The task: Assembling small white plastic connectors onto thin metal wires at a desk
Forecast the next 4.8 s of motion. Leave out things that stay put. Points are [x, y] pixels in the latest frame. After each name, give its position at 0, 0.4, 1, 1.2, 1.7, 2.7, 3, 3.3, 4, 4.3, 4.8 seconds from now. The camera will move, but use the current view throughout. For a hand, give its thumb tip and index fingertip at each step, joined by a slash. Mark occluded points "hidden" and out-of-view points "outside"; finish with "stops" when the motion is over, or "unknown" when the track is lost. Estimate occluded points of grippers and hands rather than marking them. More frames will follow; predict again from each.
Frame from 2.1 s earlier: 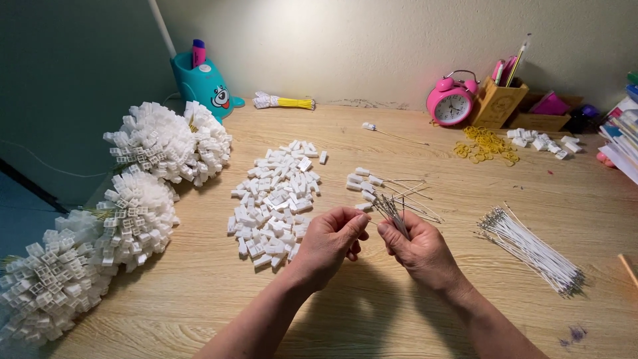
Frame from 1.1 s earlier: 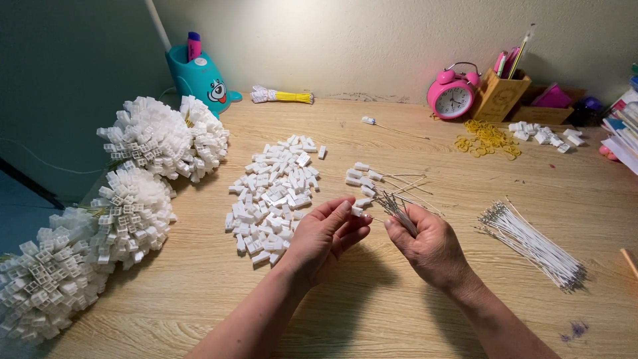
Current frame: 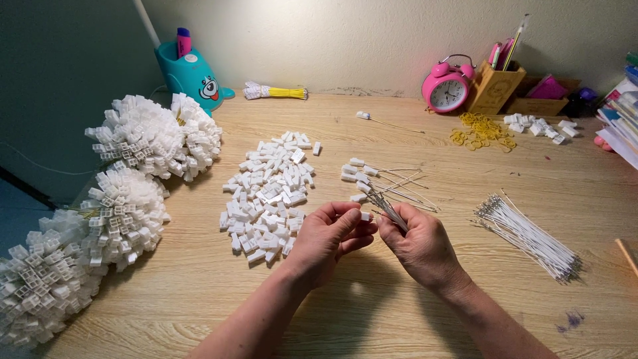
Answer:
handful of thin metal-tipped wires: [387, 208] [390, 209] [387, 201] [445, 174] [426, 204] [406, 207] [402, 203] [403, 200] [397, 202] [400, 201] [393, 205]
small white plastic connector: [366, 215] [366, 216] [363, 202] [359, 199] [359, 199] [359, 199] [359, 199] hidden hidden hidden hidden
left hand: [357, 208]/[359, 208] [359, 209]/[360, 208] [363, 198]/[360, 197] [351, 172]/[348, 169] [321, 166]/[325, 159] [298, 178]/[304, 181] [308, 176]/[315, 161] [365, 191]/[369, 188] [367, 202]/[369, 202] [349, 191]/[356, 195] [345, 192]/[352, 191]
right hand: [382, 222]/[381, 223] [381, 221]/[383, 224] [384, 208]/[379, 217] [438, 182]/[429, 191] [415, 201]/[401, 200] [392, 217]/[382, 214] [389, 215]/[378, 215] [384, 208]/[387, 222] [381, 212]/[384, 214] [386, 213]/[388, 216] [381, 216]/[384, 222]

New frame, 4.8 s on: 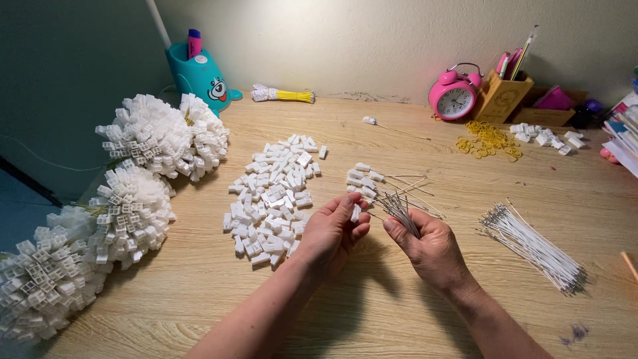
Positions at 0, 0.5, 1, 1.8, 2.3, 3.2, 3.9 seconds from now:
handful of thin metal-tipped wires: [400, 211] [400, 209] [409, 209] [404, 213] [398, 219] [409, 201] [433, 219]
small white plastic connector: [356, 212] [359, 207] [366, 205] [372, 211] [376, 219] [370, 195] [364, 207]
left hand: [352, 197]/[359, 196] [362, 204]/[360, 188] [362, 207]/[362, 191] [366, 207]/[368, 198] [372, 213]/[368, 200] [368, 195]/[370, 190] [303, 202]/[309, 202]
right hand: [388, 221]/[391, 228] [389, 220]/[391, 227] [395, 221]/[399, 228] [396, 222]/[400, 226] [390, 227]/[391, 224] [405, 214]/[398, 220] [421, 218]/[411, 219]

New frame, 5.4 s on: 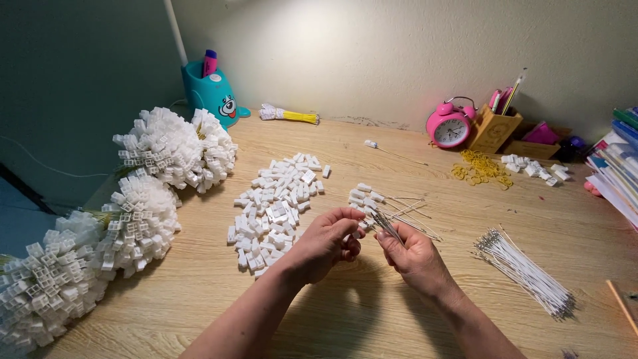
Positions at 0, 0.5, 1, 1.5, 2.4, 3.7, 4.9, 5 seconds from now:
handful of thin metal-tipped wires: [386, 225] [393, 234] [402, 233] [401, 235] [400, 235] [455, 210] [409, 227] [405, 228]
left hand: [358, 229]/[362, 218] [370, 228]/[368, 235] [365, 221]/[365, 227] [362, 219]/[364, 225] [368, 226]/[368, 226] [356, 215]/[352, 214] [359, 232]/[362, 220] [353, 239]/[356, 214]
right hand: [378, 235]/[383, 247] [379, 245]/[378, 242] [389, 235]/[391, 247] [390, 245]/[394, 255] [389, 243]/[393, 255] [441, 210]/[432, 219] [398, 234]/[398, 240] [396, 235]/[395, 244]

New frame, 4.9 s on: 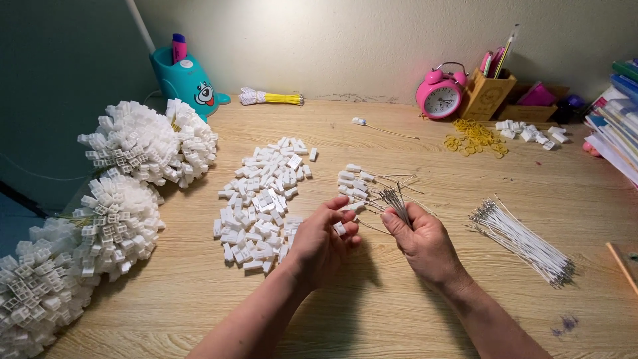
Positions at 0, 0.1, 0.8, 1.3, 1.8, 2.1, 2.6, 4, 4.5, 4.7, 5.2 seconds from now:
handful of thin metal-tipped wires: [398, 205] [394, 207] [389, 215] [387, 220] [393, 217] [390, 217] [386, 218] [411, 164] [400, 174] [396, 177] [393, 183]
small white plastic connector: [340, 228] [341, 226] [349, 213] [358, 220] [363, 220] [363, 219] [366, 220] hidden hidden hidden hidden
left hand: [346, 215]/[349, 203] [340, 223]/[343, 197] [341, 204]/[347, 194] [350, 206]/[352, 203] [355, 208]/[360, 206] [354, 210]/[360, 205] [359, 211]/[364, 207] [351, 177]/[351, 166] [311, 173]/[309, 172] [348, 163]/[346, 158] [363, 187]/[361, 191]
right hand: [388, 214]/[387, 220] [385, 215]/[384, 225] [380, 226]/[383, 234] [380, 225]/[385, 235] [382, 222]/[386, 234] [382, 226]/[390, 239] [376, 225]/[400, 245] [398, 170]/[394, 178] [388, 177]/[395, 195] [384, 179]/[390, 200] [381, 192]/[385, 204]

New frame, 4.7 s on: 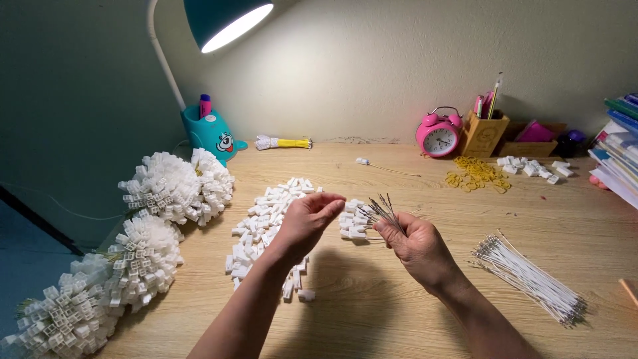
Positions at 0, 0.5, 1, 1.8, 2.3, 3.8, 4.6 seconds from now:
handful of thin metal-tipped wires: [388, 214] [387, 220] [397, 216] [393, 220] [389, 221] [421, 198] [423, 200]
small white plastic connector: hidden hidden [356, 223] [360, 227] [363, 230] [357, 247] [357, 247]
left hand: [346, 202]/[345, 197] [360, 224]/[358, 228] [348, 219]/[354, 215] [350, 221]/[355, 213] [354, 224]/[358, 214] [325, 189]/[325, 190] [316, 194]/[320, 199]
right hand: [377, 217]/[383, 237] [376, 229]/[381, 240] [383, 228]/[386, 232] [383, 233]/[387, 240] [381, 234]/[385, 241] [410, 203]/[401, 205] [411, 203]/[404, 206]

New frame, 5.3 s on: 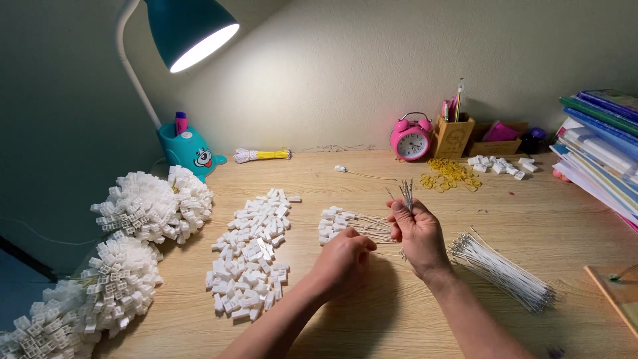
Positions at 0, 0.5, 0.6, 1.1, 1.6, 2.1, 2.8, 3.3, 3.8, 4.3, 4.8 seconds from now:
handful of thin metal-tipped wires: [408, 198] [389, 208] [376, 217] [369, 222] [368, 224] [367, 226] [367, 227] [367, 227] [365, 227] [374, 215] [402, 192]
small white plastic connector: hidden [347, 230] [339, 228] [330, 225] [335, 228] [338, 228] [340, 231] [341, 232] [347, 234] [337, 220] [351, 244]
left hand: [366, 253]/[373, 249] [346, 229]/[347, 219] [336, 226]/[337, 218] [327, 219]/[326, 217] [332, 225]/[329, 220] [336, 227]/[333, 221] [337, 228]/[335, 223] [338, 229]/[337, 223] [344, 231]/[343, 226] [341, 226]/[338, 219] [305, 199]/[308, 194]
right hand: [395, 202]/[387, 205] [371, 218]/[373, 217] [360, 226]/[362, 228] [364, 233]/[363, 236] [365, 232]/[364, 241] [364, 236]/[365, 244] [365, 238]/[366, 244] [366, 240]/[368, 245] [363, 237]/[365, 244] [370, 220]/[365, 234] [396, 199]/[388, 210]

